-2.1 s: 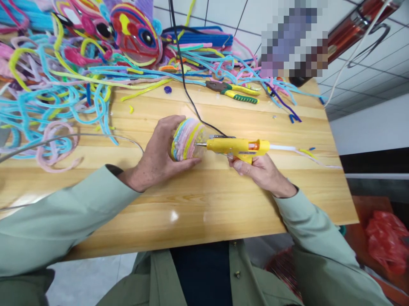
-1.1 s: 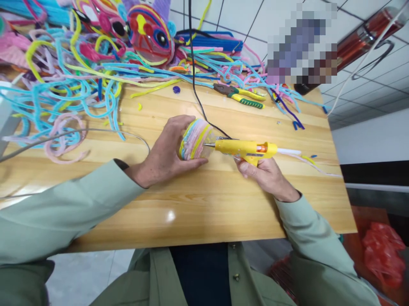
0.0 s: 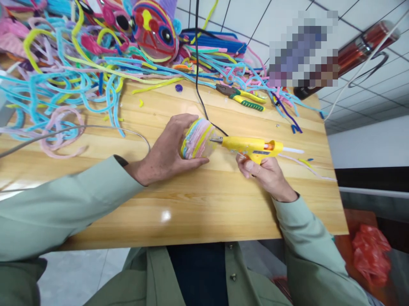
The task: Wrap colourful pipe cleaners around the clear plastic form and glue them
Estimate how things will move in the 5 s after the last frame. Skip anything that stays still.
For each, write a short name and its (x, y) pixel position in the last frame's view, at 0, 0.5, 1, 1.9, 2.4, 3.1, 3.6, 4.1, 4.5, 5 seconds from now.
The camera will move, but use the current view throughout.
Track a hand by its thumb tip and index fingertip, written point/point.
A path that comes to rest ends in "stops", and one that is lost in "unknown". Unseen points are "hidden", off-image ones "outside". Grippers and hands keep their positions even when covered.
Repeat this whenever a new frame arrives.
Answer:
clear plastic form wrapped in pipe cleaners: (199, 139) (199, 141) (197, 140) (202, 146) (195, 150) (188, 145) (177, 138) (177, 115) (173, 107) (171, 108)
yellow hot glue gun: (253, 148) (324, 113) (318, 126) (313, 137) stops
pale pink pipe cleaner: (65, 133) (65, 133) (65, 133) (65, 133) (65, 133) (65, 134) (51, 100) (155, 67) (173, 66) (153, 68)
left hand: (207, 162)/(204, 120) (204, 160)/(200, 117) (202, 157)/(199, 122) (208, 166)/(207, 127) (205, 192)/(196, 115) unknown
right hand: (244, 164)/(246, 174) (322, 124)/(302, 128) unknown

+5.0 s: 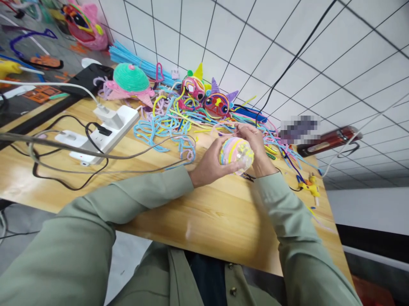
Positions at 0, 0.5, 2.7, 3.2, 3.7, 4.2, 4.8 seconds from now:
clear plastic form wrapped in pipe cleaners: (236, 155) (234, 172) (249, 182) stops
pale pink pipe cleaner: (224, 129) (259, 136) (323, 182) (326, 165) (314, 171) (327, 173) (319, 172)
left hand: (246, 166)/(236, 139) (238, 186)/(240, 161) unknown
right hand: (238, 125)/(237, 128) (272, 141)/(269, 142) (331, 174)/(318, 178) (326, 163)/(313, 164) (303, 171)/(311, 154) (315, 166)/(309, 171) (307, 169)/(297, 168)

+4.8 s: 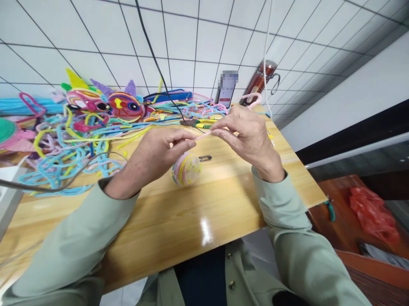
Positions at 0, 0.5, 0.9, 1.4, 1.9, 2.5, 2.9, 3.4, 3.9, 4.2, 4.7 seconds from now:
pale pink pipe cleaner: (214, 129) (228, 115) (226, 118) (228, 124) (198, 117) (212, 132) (214, 139) (210, 148) (212, 164) (210, 165) (213, 154)
left hand: (194, 142)/(197, 146) (191, 133)/(187, 149) (199, 147)/(190, 158) (187, 154)/(181, 160) (190, 125)/(187, 142) (200, 142)/(197, 154) (205, 151)/(206, 157) (204, 155)/(209, 148) (221, 161)/(219, 173) (223, 154)/(225, 165) (222, 153)/(222, 162)
right hand: (210, 130)/(211, 132) (216, 127)/(216, 126) (208, 132)/(209, 131) (219, 124)/(222, 129) (204, 133)/(199, 127) (252, 88)/(228, 111) (258, 78)/(235, 110) (243, 91)/(233, 120) (229, 102)/(221, 133) (227, 103)/(219, 134) (234, 93)/(222, 127)

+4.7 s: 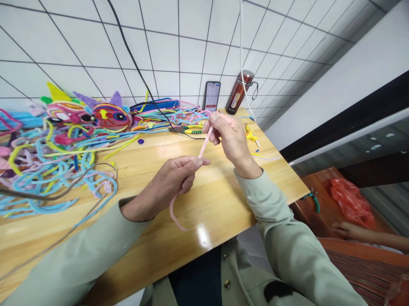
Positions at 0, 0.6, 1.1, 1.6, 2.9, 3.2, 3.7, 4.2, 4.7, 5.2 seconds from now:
pale pink pipe cleaner: (199, 158) (211, 158) (220, 157) (228, 151) (233, 151) (233, 148) (223, 171) (213, 195) (225, 166) (223, 162)
left hand: (206, 157)/(210, 165) (213, 166)/(216, 177) (218, 177)/(221, 188) (221, 183)/(221, 197) (224, 198)/(230, 206) (221, 191)/(225, 199) (220, 194)/(216, 207) (219, 197)/(217, 209) (188, 197)/(168, 169) (191, 177)/(181, 160)
right hand: (212, 103)/(206, 132) (228, 95)/(215, 122) (242, 87)/(230, 114) (255, 82)/(236, 112) (252, 84)/(242, 111) (253, 82)/(242, 108) (200, 185)/(195, 175) (207, 196)/(206, 197) (198, 173)/(204, 172) (188, 165)/(195, 163)

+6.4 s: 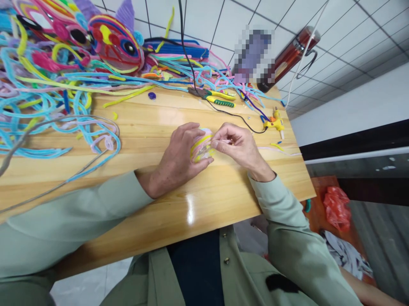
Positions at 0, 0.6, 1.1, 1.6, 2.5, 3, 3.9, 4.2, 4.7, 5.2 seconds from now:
left hand: (209, 157)/(206, 134) (197, 147)/(209, 138) (203, 149)/(209, 139) (205, 149)/(207, 140) stops
right hand: (207, 145)/(214, 145) (208, 148)/(214, 148) (209, 149)/(215, 148) (209, 151)/(216, 148) (207, 153)/(217, 150) (210, 150)/(216, 147) (214, 151)/(218, 145) (212, 152)/(217, 146) (211, 150)/(215, 145) (209, 148)/(211, 133)

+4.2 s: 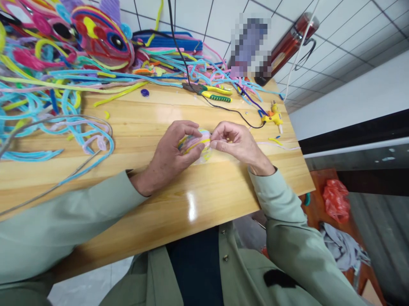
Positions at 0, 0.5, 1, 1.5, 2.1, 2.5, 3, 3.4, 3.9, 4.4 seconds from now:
left hand: (203, 145)/(198, 137) (203, 145)/(198, 137) (203, 145)/(200, 129) (204, 146)/(201, 130) (204, 145)/(200, 130) (199, 138)/(203, 132) (200, 140)/(203, 132) (202, 142)/(202, 132) (201, 141)/(200, 131) (199, 141)/(198, 131)
right hand: (208, 149)/(213, 143) (206, 147)/(212, 142) (204, 145)/(207, 130) (207, 144)/(205, 131) (206, 142)/(205, 131) (205, 142)/(205, 132) (206, 142)/(205, 132) (205, 142)/(204, 131) (205, 151)/(206, 141) (197, 162)/(194, 147)

